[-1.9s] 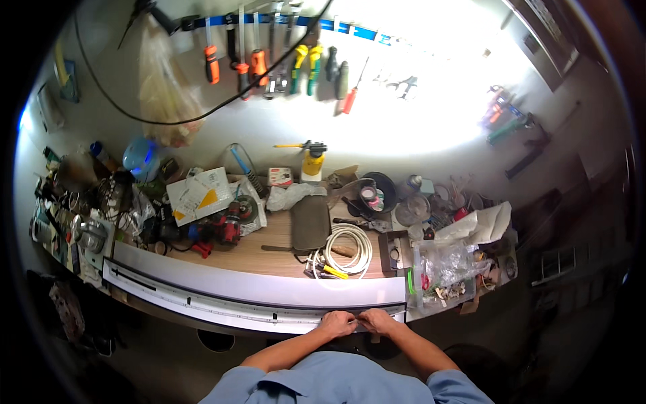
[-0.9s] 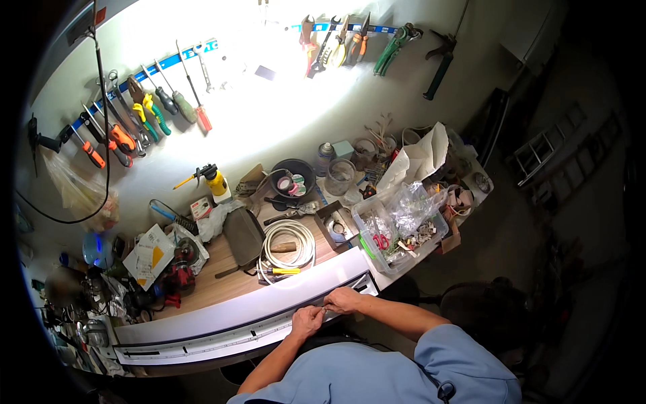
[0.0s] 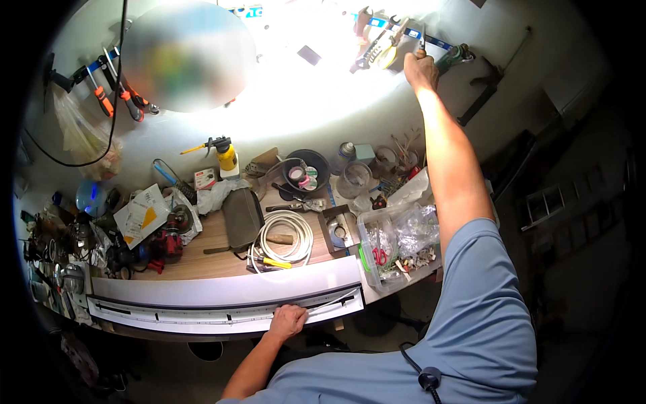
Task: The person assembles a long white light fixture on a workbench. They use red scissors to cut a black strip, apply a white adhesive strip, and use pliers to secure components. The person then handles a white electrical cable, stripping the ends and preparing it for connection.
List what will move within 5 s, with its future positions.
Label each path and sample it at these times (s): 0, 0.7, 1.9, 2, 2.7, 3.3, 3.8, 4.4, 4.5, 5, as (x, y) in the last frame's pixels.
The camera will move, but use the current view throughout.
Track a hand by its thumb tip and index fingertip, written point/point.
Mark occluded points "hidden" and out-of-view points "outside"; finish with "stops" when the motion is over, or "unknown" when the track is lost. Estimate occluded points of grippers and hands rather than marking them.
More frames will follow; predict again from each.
orange-handled needle-nose pliers: (421, 50) (351, 297) (314, 326) (314, 325) (311, 325) (322, 322) (319, 329) stops
thin white fixture lead wire: (329, 302) (326, 305) (319, 313) (319, 313) (321, 309) (331, 298) (333, 304) (333, 299) stops
right hand: (414, 57)/(418, 60) (364, 297)/(356, 293) (327, 331)/(331, 338) (326, 329)/(329, 336) (322, 320)/(327, 323) (330, 333)/(333, 335) (321, 342)/(322, 341) (319, 343)/(319, 341) (319, 343)/(319, 341) (314, 336)/(320, 339)

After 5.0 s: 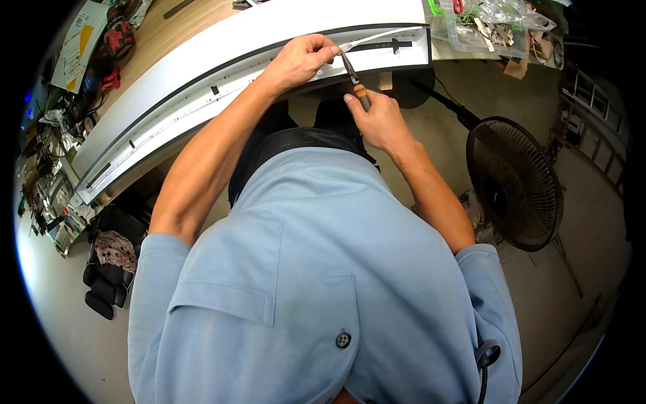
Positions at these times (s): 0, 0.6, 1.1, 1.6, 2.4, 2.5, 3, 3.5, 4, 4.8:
orange-handled needle-nose pliers: (357, 86) (356, 87) (361, 83) (361, 85) (398, 102) (418, 100) (547, 3) hidden hidden hidden
thin white fixture lead wire: (376, 36) (376, 39) (377, 38) (376, 39) (366, 51) (372, 48) (371, 50) (373, 41) (374, 43) (380, 42)
right hand: (349, 99)/(356, 105) (350, 101)/(357, 100) (353, 102)/(356, 99) (354, 102)/(358, 102) (392, 118)/(401, 126) (413, 112)/(416, 123) (531, 6)/outside unknown

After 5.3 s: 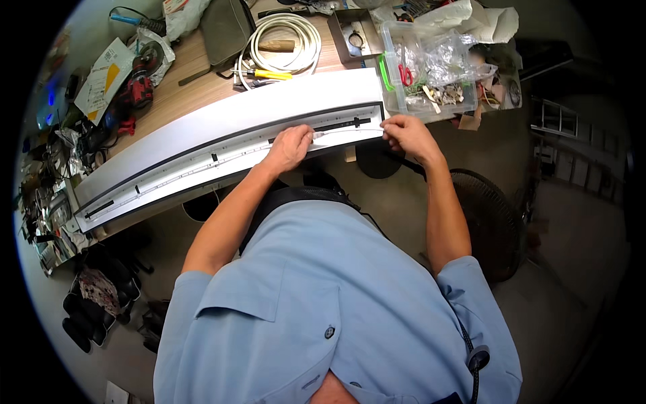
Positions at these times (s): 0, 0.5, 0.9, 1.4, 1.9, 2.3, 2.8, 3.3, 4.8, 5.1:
metal wire stripper with black handles: (305, 8) (305, 8) (305, 8) (305, 8) (305, 8) (305, 8) (305, 8) (277, 12) (308, 164) (323, 174)
thin white fixture lead wire: (348, 129) (365, 129) (382, 148) (316, 151) (313, 148) (311, 145) (308, 142) (306, 150) hidden hidden
left hand: (310, 136)/(310, 135) (358, 137)/(364, 117) (378, 150)/(371, 147) (378, 157)/(379, 148) (330, 146)/(332, 141) (315, 149)/(320, 150) (303, 171)/(307, 163) (294, 176)/(299, 167) (311, 159)/(331, 160) (320, 157)/(338, 163)
right hand: (384, 126)/(382, 126) (385, 130)/(378, 126) (394, 149)/(392, 151) (280, 157)/(271, 150) (156, 249)/(156, 243) (173, 228)/(169, 224) (303, 14)/(305, 12) (273, 17)/(273, 14) (343, 243)/(346, 227) (345, 188)/(301, 199)

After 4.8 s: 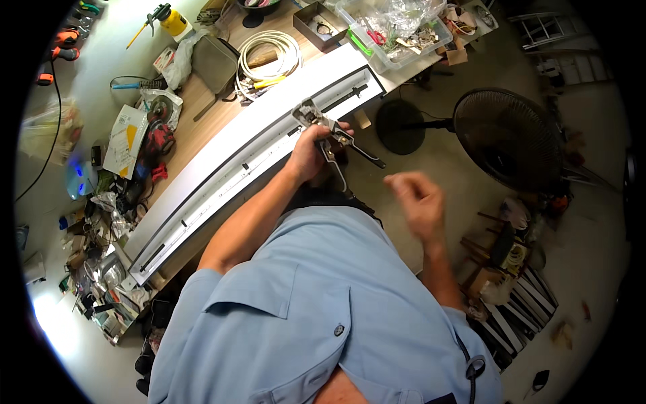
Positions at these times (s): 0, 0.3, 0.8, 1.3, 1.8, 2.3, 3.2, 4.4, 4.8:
metal wire stripper with black handles: (325, 133) (338, 134) (411, 130) (377, 148) (346, 127) (345, 131) (392, 141) (398, 164) (328, 156)
thin white fixture lead wire: hidden hidden (351, 119) (356, 99) (346, 102) (345, 105) (354, 114) (362, 101) (336, 108)
left hand: (326, 129)/(346, 126) (332, 122)/(352, 124) (343, 124)/(352, 114) (349, 111)/(354, 104) (340, 107)/(341, 104) (338, 110)/(338, 108) (340, 119)/(340, 115) (338, 117)/(339, 110) (313, 180)/(324, 174)
right hand: (382, 190)/(380, 175) (365, 139)/(330, 166) (385, 168)/(380, 140) (367, 163)/(356, 165) (338, 146)/(324, 147) (344, 149)/(326, 152) (374, 155)/(365, 141) (375, 189)/(381, 173) (331, 200)/(320, 173)

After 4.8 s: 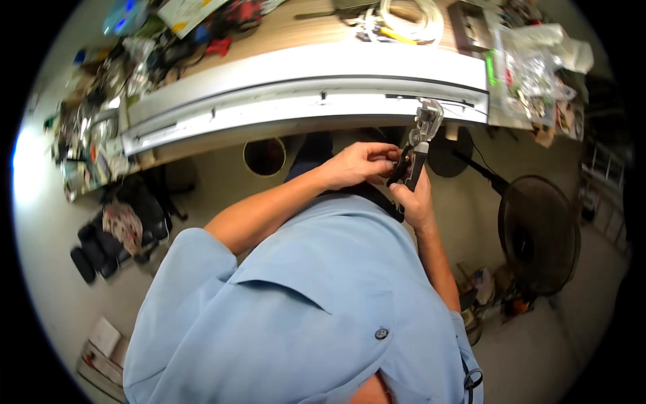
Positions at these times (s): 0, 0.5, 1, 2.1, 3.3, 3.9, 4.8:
metal wire stripper with black handles: (418, 143) (420, 147) (470, 174) (469, 155) (486, 186) (452, 233) (466, 216)
thin white fixture lead wire: (449, 106) (449, 106) (449, 106) (471, 123) (453, 113) (448, 108) (472, 101)
left hand: (391, 155)/(399, 155) (258, 180)/(259, 177) (320, 138)/(321, 139) (462, 120)/(459, 119) (443, 115)/(441, 116) (446, 104)/(440, 110) (458, 100)/(457, 99)
right hand: (397, 186)/(399, 153) (410, 191)/(406, 156) (443, 197)/(449, 180) (464, 174)/(439, 154) (472, 185)/(469, 172) (439, 221)/(437, 223) (439, 212)/(460, 218)

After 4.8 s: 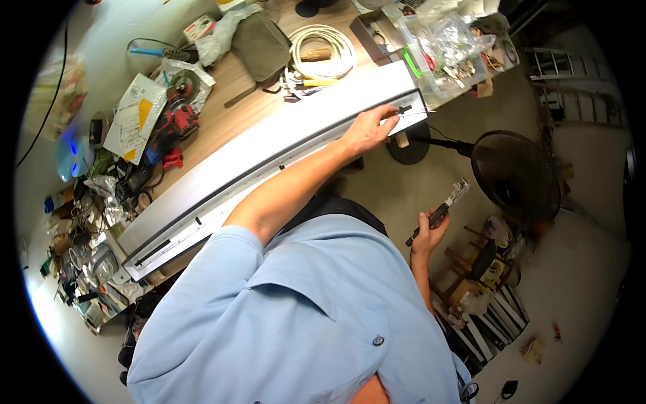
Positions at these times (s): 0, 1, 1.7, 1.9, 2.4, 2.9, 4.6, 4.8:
metal wire stripper with black handles: (445, 206) (230, 97) (230, 104) stops
coiled white electrical cable: (321, 55) (321, 55) (321, 54) (325, 53) (337, 20) outside (435, 226) (454, 234)
thin white fixture lead wire: (409, 114) (366, 120) (366, 120) (366, 120) (366, 120) (366, 120) hidden hidden
left hand: (397, 120)/(395, 115) (240, 106)/(219, 104) (267, 143)/(257, 136) (261, 138)/(259, 140) (274, 134)/(271, 133) (302, 127)/(303, 121) unknown
right hand: (421, 215)/(441, 208) (345, 108)/(348, 105) (343, 55)/(352, 53) (348, 52)/(355, 50) (368, 19)/(367, 16) (467, 34)/(475, 33) (433, 234)/(435, 238) (450, 240)/(449, 245)

